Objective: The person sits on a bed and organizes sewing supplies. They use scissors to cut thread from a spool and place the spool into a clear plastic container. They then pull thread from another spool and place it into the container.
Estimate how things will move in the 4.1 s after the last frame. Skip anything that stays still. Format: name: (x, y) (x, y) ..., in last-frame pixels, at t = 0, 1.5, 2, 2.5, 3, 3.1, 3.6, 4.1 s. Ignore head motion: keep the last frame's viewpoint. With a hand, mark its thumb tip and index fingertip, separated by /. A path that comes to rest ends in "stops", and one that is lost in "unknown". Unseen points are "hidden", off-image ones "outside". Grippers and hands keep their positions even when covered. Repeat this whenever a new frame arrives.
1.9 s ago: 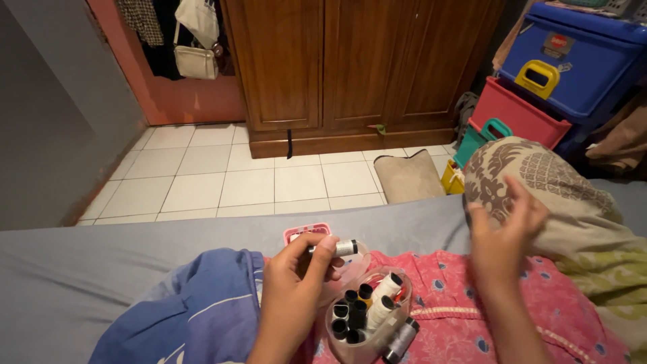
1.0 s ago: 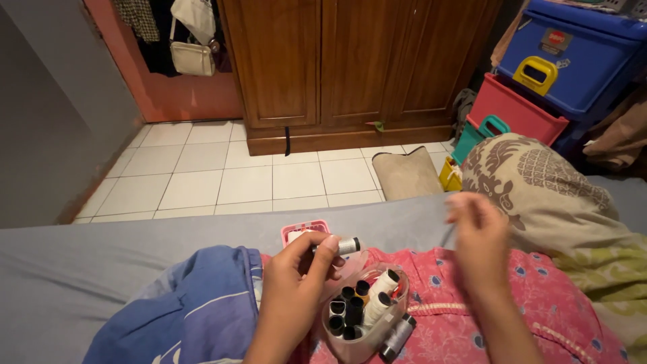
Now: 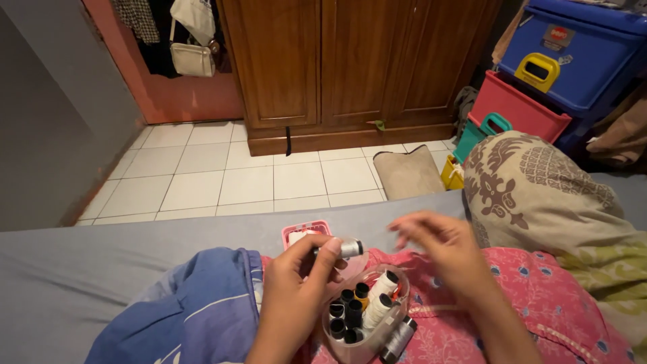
white thread spool with black core: (347, 250) (349, 250) (353, 252) (358, 257) (356, 251) (350, 246) (343, 244) (363, 260)
left hand: (337, 243)/(344, 254) (340, 243)/(346, 254) (344, 246)/(350, 257) (349, 253)/(356, 258) (345, 248)/(352, 256) (338, 243)/(347, 252) (331, 239)/(339, 249) (352, 253)/(361, 262)
right hand: (402, 226)/(391, 229) (472, 205)/(465, 199) (457, 215)/(452, 194) (379, 246)/(374, 255) (397, 236)/(389, 240) (414, 227)/(404, 233) (492, 214)/(516, 187) (372, 262)/(360, 255)

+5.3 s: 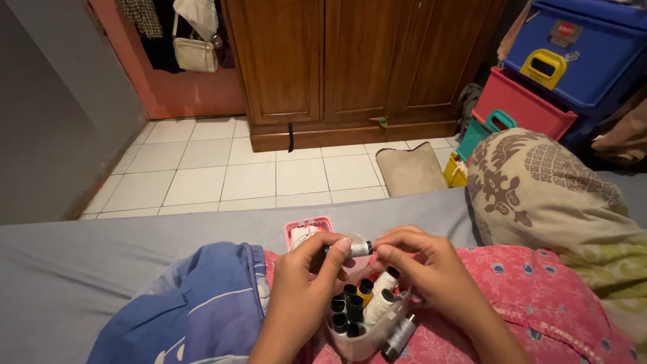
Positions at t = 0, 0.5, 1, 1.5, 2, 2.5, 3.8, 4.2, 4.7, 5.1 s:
white thread spool with black core: (356, 249) (354, 246) (369, 259) (362, 253) (364, 256) (357, 245) (365, 250) (366, 253) (361, 248) (358, 246)
left hand: (347, 245)/(353, 253) (343, 240)/(352, 250) (357, 253)/(368, 258) (350, 246)/(359, 255) (354, 248)/(363, 256) (345, 241)/(354, 251) (353, 247)/(362, 252) (357, 250)/(368, 251) (351, 243)/(358, 248) (347, 242)/(353, 251)
right hand: (378, 253)/(370, 245) (519, 211)/(530, 201) (385, 269)/(362, 240) (430, 220)/(420, 219) (382, 260)/(368, 254) (508, 209)/(503, 203) (519, 224)/(543, 194) (373, 267)/(361, 236) (384, 253)/(375, 260) (510, 221)/(526, 207)

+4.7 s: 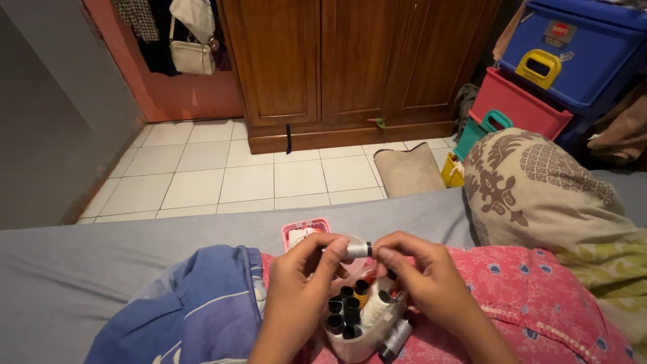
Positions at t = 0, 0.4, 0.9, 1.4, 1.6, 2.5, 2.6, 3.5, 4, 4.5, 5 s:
white thread spool with black core: (355, 250) (352, 248) (365, 258) (344, 240) (339, 246) (342, 247) (318, 221) (342, 248) (353, 260) (366, 276) (338, 240)
left hand: (345, 244)/(352, 249) (341, 243)/(347, 252) (352, 251)/(361, 254) (334, 240)/(338, 238) (338, 248)/(341, 250) (325, 241)/(338, 249) (306, 227)/(320, 226) (327, 242)/(338, 248) (336, 251)/(343, 259) (359, 268)/(358, 269) (330, 242)/(331, 239)
right hand: (378, 254)/(370, 261) (504, 221)/(519, 206) (379, 264)/(359, 235) (357, 276)/(350, 273) (363, 271)/(347, 270) (358, 230)/(353, 239) (347, 260)/(341, 266) (355, 250)/(340, 248) (365, 244)/(353, 254) (361, 242)/(361, 256) (341, 271)/(340, 282)

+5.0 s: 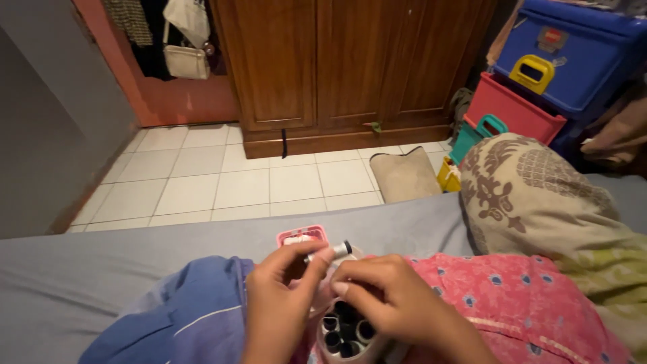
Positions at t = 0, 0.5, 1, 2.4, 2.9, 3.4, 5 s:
white thread spool with black core: (337, 251) (329, 248) (363, 279) (315, 240) (318, 239) (318, 239) (318, 246)
left hand: (328, 253)/(330, 250) (319, 246)/(326, 254) (355, 271)/(359, 267) (303, 237)/(321, 254) (306, 236)/(324, 249) (305, 236)/(324, 252) (304, 241)/(323, 261)
right hand: (340, 283)/(339, 295) (338, 281)/(333, 289) (359, 246)/(357, 263) outside/(444, 333) unknown

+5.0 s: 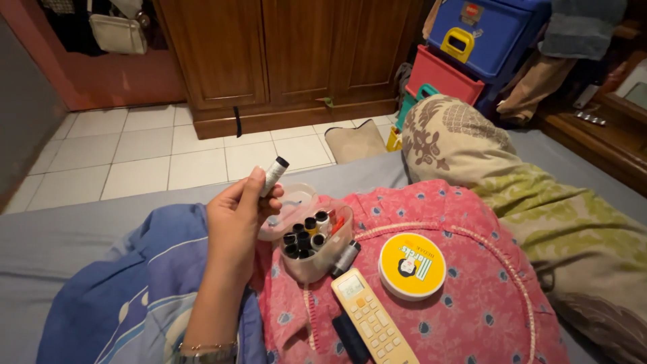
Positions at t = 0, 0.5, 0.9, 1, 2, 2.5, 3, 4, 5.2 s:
white thread spool with black core: (273, 175) (272, 175) (287, 179) (291, 181) (299, 190) (280, 173) (315, 205) (297, 186) (293, 185)
left hand: (260, 170)/(278, 189) (259, 171)/(276, 187) (274, 178)/(286, 184) (279, 181)/(291, 186) (294, 189)/(300, 195) (272, 176)/(282, 185) (301, 195)/(310, 209) (287, 188)/(288, 186) (284, 190)/(285, 194)

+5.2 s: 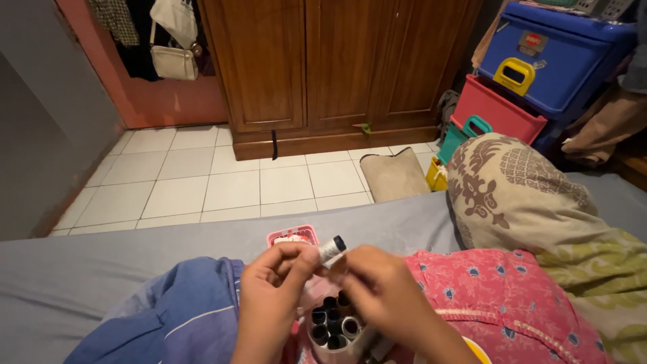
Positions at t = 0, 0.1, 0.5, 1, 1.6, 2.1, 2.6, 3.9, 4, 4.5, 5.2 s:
white thread spool with black core: (330, 249) (332, 255) (347, 274) (349, 286) (353, 287) (353, 287) (347, 275) (358, 286) (361, 294) (362, 289) (356, 290)
left hand: (319, 255)/(320, 258) (323, 255)/(321, 254) (331, 263)/(335, 279) (336, 265)/(338, 279) (338, 271)/(338, 281) (339, 271)/(337, 281) (337, 266)/(332, 278) (347, 275)/(347, 282) (345, 278)/(350, 283) (349, 277)/(351, 280) (339, 274)/(343, 285)
right hand: (331, 276)/(333, 284) (327, 284)/(331, 292) (360, 265)/(349, 268) (348, 259)/(350, 271) (347, 260)/(348, 270) (348, 260)/(349, 270) (351, 253)/(353, 268) (354, 253)/(356, 264) (351, 254)/(353, 265) (356, 256)/(354, 262) (356, 262)/(354, 274)

